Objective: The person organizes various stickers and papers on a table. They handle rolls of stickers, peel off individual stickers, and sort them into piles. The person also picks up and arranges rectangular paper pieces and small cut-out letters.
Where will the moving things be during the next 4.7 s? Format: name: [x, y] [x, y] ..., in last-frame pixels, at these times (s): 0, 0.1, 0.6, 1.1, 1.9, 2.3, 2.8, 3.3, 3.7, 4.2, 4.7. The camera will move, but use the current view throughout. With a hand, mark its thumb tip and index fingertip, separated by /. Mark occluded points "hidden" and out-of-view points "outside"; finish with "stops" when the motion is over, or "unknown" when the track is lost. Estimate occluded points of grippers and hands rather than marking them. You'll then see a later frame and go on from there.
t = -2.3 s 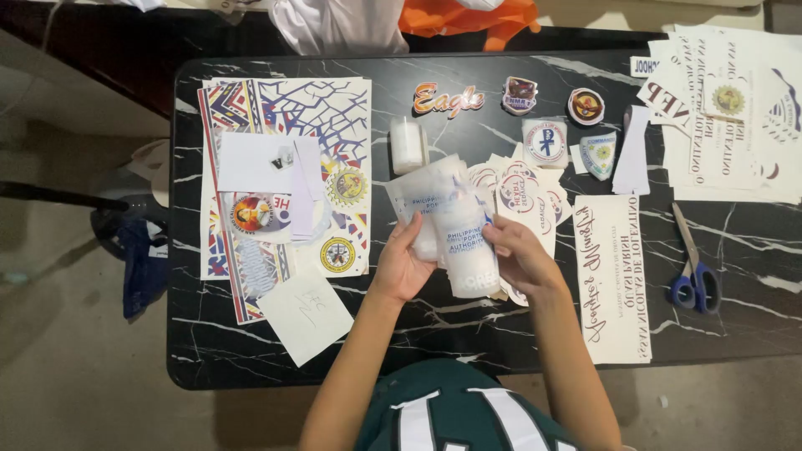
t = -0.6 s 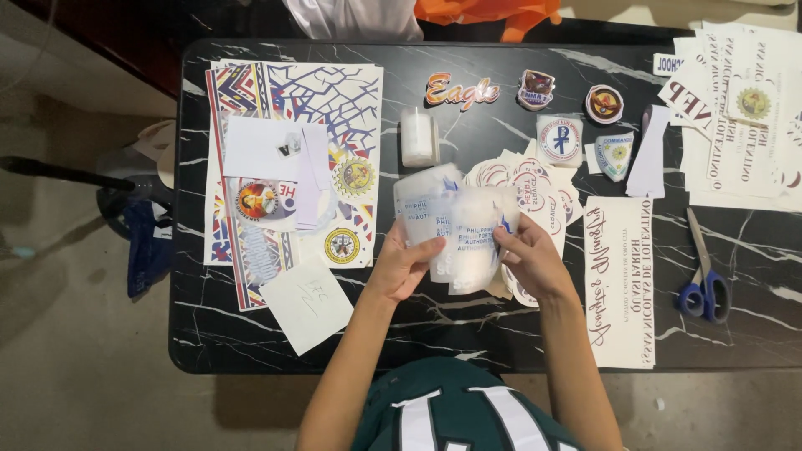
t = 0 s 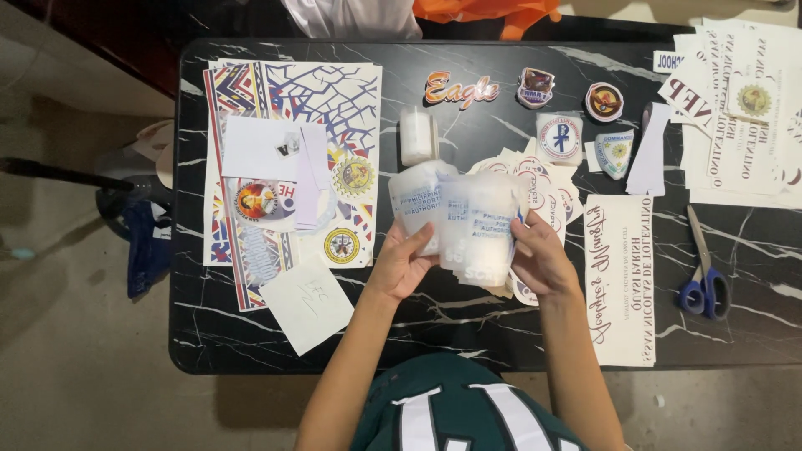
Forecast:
stack of translucent blue-logo stickers: [459, 225] [458, 224] [470, 230] [473, 236] [470, 239] [469, 243] [498, 241] [496, 240] [492, 236] stops
left hand: [429, 226]/[429, 202] [430, 227]/[430, 202] [438, 234]/[436, 205] [447, 242]/[428, 193] [428, 235]/[444, 199] [457, 238]/[449, 200] [452, 246]/[466, 214] [433, 220]/[459, 220] [458, 233]/[457, 218] [461, 234]/[466, 222] [456, 232]/[467, 223]
right hand: [516, 222]/[500, 203] [518, 224]/[501, 205] [532, 232]/[508, 219] [523, 236]/[497, 221] [517, 269]/[507, 240] [506, 265]/[496, 229] [550, 241]/[540, 209] [539, 236]/[535, 210] [539, 234]/[535, 202] [545, 228]/[523, 210] [528, 234]/[517, 218]

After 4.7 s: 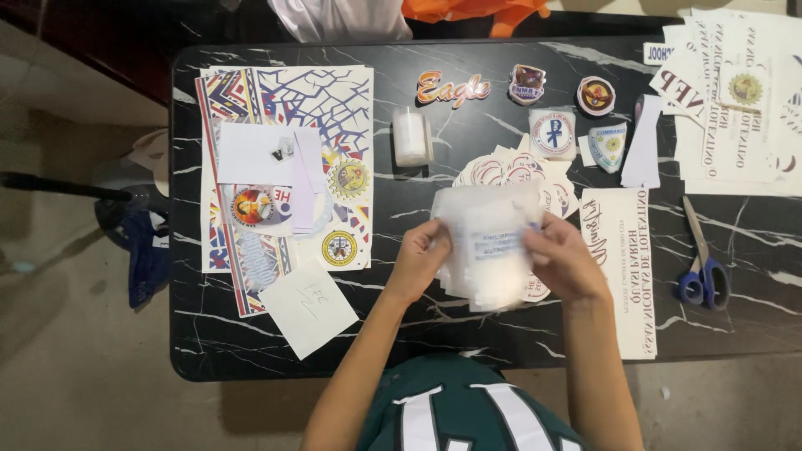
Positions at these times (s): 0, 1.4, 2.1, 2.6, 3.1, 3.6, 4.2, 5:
stack of translucent blue-logo stickers: [486, 243] [471, 239] [469, 239] [473, 231] [487, 232] [469, 231] [479, 223] [477, 237]
left hand: [453, 237]/[464, 227] [428, 239]/[453, 229] [434, 241]/[458, 234] [445, 239]/[456, 226] [440, 234]/[449, 221] [439, 232]/[460, 236] [460, 267]/[461, 219] [448, 252]/[452, 227]
right hand: [526, 237]/[515, 220] [510, 233]/[497, 221] [496, 233]/[487, 211] [515, 219]/[505, 198] [567, 222]/[540, 207] [503, 216]/[489, 189] [524, 203]/[502, 194] [519, 221]/[495, 196]

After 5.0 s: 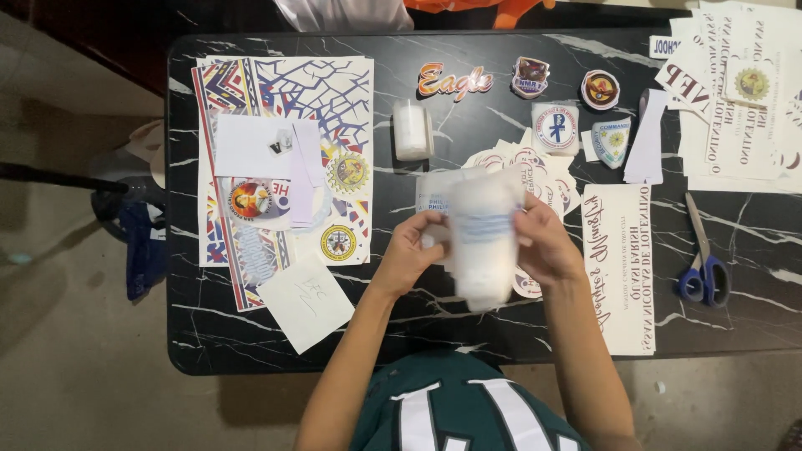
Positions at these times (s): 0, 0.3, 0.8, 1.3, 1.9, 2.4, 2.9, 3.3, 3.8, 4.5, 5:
stack of translucent blue-logo stickers: [477, 232] [459, 224] [465, 223] [488, 216] [457, 223] [451, 232] [446, 242] [442, 244] [451, 223] [483, 128] [479, 124]
left hand: [448, 247]/[451, 221] [438, 245]/[440, 222] [440, 241]/[432, 186] [433, 222]/[388, 170] [442, 241]/[405, 171] [444, 231]/[434, 202] [447, 247]/[451, 218] [441, 247]/[449, 234] [456, 235]/[462, 210] [480, 134]/[460, 115] [475, 139]/[445, 97]
right hand: [519, 215]/[496, 191] [490, 213]/[481, 198] [499, 212]/[490, 191] [547, 208]/[523, 199] [495, 213]/[481, 196] [467, 218]/[475, 193] [447, 297]/[440, 194] [441, 292]/[436, 203] [457, 273]/[452, 181] [505, 126]/[508, 110] [492, 128]/[513, 101]

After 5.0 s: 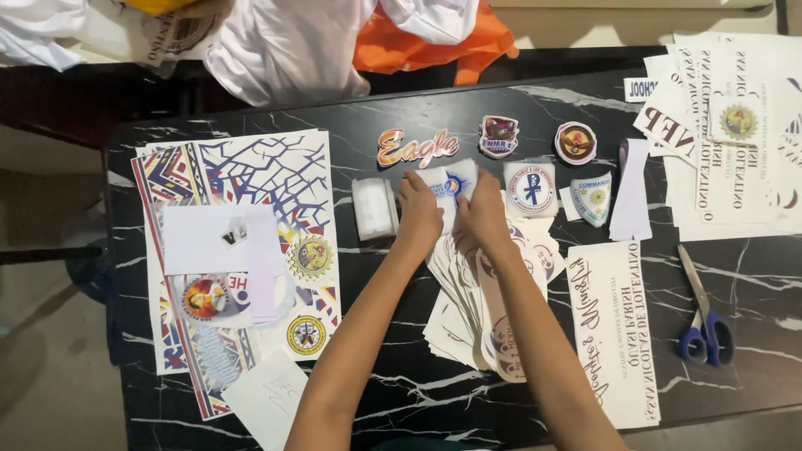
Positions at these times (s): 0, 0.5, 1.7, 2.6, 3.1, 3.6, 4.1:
stack of translucent blue-logo stickers: [446, 190] [450, 190] [459, 171] stops
stack of round yellow-green stickers: [311, 257] [311, 257] [311, 257] [311, 257] [299, 243] [312, 253] [366, 335]
left hand: [442, 210]/[405, 171] [439, 208]/[432, 178] [383, 327]/[381, 308] [262, 345]/[258, 333] [273, 342]/[265, 332] [291, 323]/[287, 313] [342, 296]/[389, 291]
right hand: [459, 196]/[478, 168] [463, 196]/[484, 171] [435, 208]/[480, 173] [340, 329]/[347, 297] [285, 279]/[311, 226] [311, 278]/[329, 250] [353, 362]/[363, 307]

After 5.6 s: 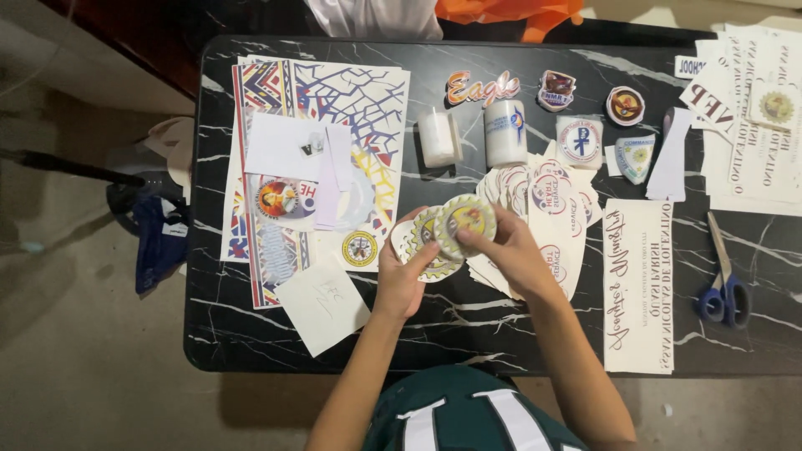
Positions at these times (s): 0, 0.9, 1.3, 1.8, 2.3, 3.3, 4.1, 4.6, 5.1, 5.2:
stack of round yellow-green stickers: [447, 234] [471, 223] [448, 231] [442, 228] [465, 212] [449, 216] [423, 229] [431, 231] [452, 224] [461, 230]
left hand: [437, 246]/[426, 212] [435, 231]/[425, 209] [438, 236]/[430, 212] [431, 236]/[416, 219] [412, 228]/[404, 212] [396, 223]/[393, 205] [373, 226]/[395, 206] [400, 225]/[414, 206] [432, 249]/[446, 245] [441, 258]/[459, 254]
right hand: [461, 236]/[461, 216] [518, 207]/[512, 189] [478, 219]/[476, 210] [475, 217]/[474, 203] [507, 198]/[506, 178] [497, 203]/[494, 187] [441, 224]/[437, 213] [447, 226]/[442, 217] [483, 209]/[466, 200] [489, 204]/[461, 205]

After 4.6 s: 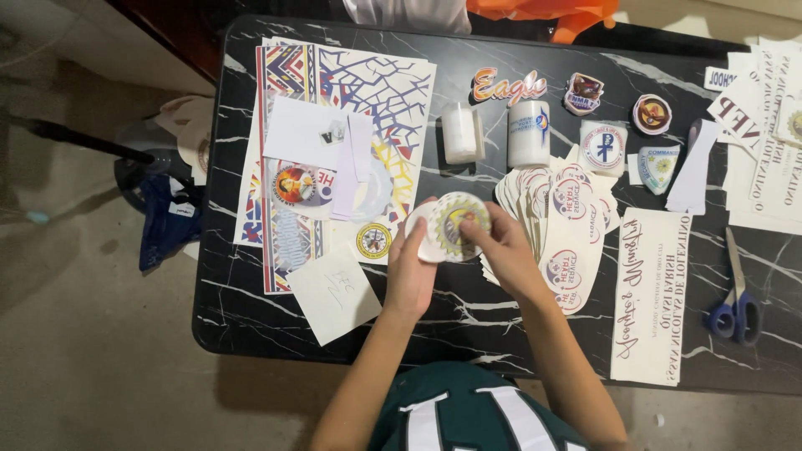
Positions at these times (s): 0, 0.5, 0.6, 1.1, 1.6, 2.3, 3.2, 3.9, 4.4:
stack of round yellow-green stickers: [449, 228] [472, 221] [481, 229] [485, 218] [527, 145] [480, 128] [478, 137] stops
bunch of pale lavender paper strips: [352, 168] [352, 168] [352, 168] [352, 168] [352, 168] [346, 162] [376, 147] [434, 287] [432, 265]
left hand: [419, 220]/[433, 202] [450, 246]/[465, 242] [458, 255]/[477, 253] [455, 230]/[454, 211] [450, 180]/[435, 150] [399, 149]/[390, 124] [372, 162]/[368, 148] [423, 259]/[444, 244] [432, 249]/[445, 242]
right hand: [465, 224]/[459, 215] [504, 209]/[487, 199] [510, 204]/[480, 204] [495, 209]/[494, 190] [537, 145]/[550, 128] [485, 138]/[489, 130] [478, 265]/[485, 244] [447, 242]/[447, 229] [449, 254]/[466, 219]

